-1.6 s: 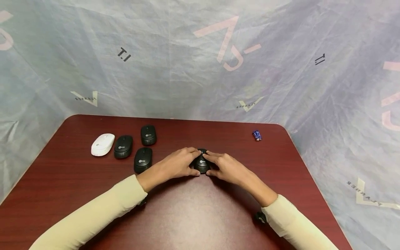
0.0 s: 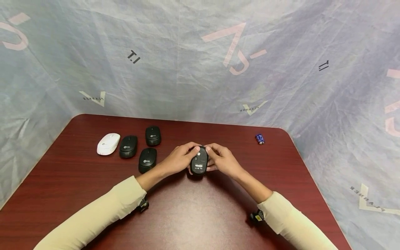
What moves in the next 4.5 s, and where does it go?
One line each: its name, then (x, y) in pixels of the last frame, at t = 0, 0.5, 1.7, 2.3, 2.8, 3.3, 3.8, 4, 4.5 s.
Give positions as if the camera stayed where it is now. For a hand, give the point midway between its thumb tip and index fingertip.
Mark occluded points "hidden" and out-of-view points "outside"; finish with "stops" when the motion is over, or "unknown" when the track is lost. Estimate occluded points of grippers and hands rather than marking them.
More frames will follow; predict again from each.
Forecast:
black mouse battery cover: (203, 151) (202, 149) (209, 141) (217, 154) stops
right hand: (204, 150) (200, 154) (210, 143) (219, 154) (220, 156) (221, 155) (232, 151) (238, 148) (251, 140)

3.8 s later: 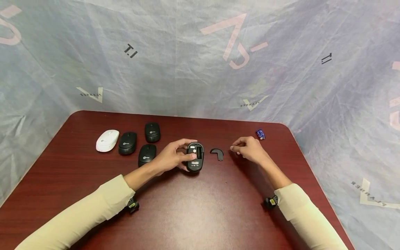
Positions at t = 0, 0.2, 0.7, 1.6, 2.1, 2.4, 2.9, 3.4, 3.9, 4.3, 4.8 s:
blue AA battery: (262, 134) (262, 134) (262, 134) (262, 134) (266, 135) (269, 137) (265, 143) (251, 145) (234, 145) (225, 145) (213, 146)
right hand: (232, 147) (239, 144) (252, 136) (264, 131) (267, 132) (269, 136) (266, 139) (253, 141) (236, 142) (225, 142) (212, 143)

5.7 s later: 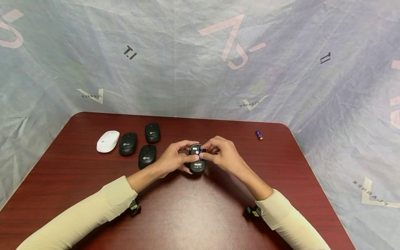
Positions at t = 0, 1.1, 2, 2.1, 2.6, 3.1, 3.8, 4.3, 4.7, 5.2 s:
blue AA battery: (201, 152) (200, 155) (200, 158) stops
right hand: (201, 153) (208, 142) (215, 152) (214, 152) (214, 153) (215, 151) (217, 158) (220, 159) (217, 157) (216, 152)

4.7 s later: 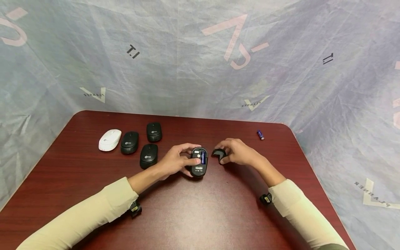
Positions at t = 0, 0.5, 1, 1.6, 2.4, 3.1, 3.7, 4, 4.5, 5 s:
black mouse battery cover: (220, 153) (219, 151) (217, 146) (208, 146) (203, 148) (201, 148) (203, 147) stops
right hand: (219, 156) (218, 152) (216, 147) (208, 147) (203, 149) stops

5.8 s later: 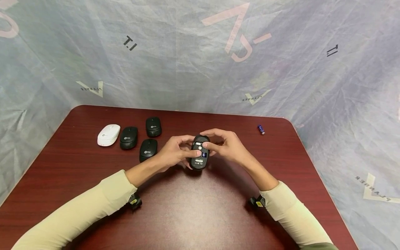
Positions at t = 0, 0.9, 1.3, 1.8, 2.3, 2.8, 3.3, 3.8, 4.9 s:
black wireless mouse: (199, 154) (198, 153) (198, 154) (197, 154) (197, 148) (196, 152) (197, 156) (190, 161) (185, 149)
left hand: (201, 148) (200, 145) (200, 146) (200, 145) (198, 140) (197, 145) (197, 154) (190, 168) (184, 155)
right hand: (202, 141) (201, 142) (200, 145) (200, 146) (197, 150) (199, 144) (199, 156) (195, 167) (188, 154)

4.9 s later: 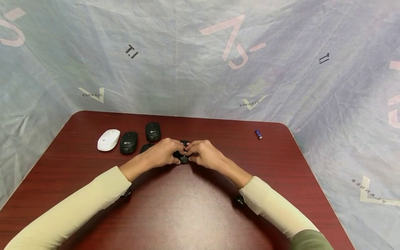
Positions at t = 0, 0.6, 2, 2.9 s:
black wireless mouse: (184, 153) (176, 150) stops
black wireless mouse: (153, 132) (153, 132) (154, 132) (166, 129)
left hand: (183, 159) (175, 157) (155, 131) (166, 128)
right hand: (187, 157) (180, 154) (163, 129) (167, 126)

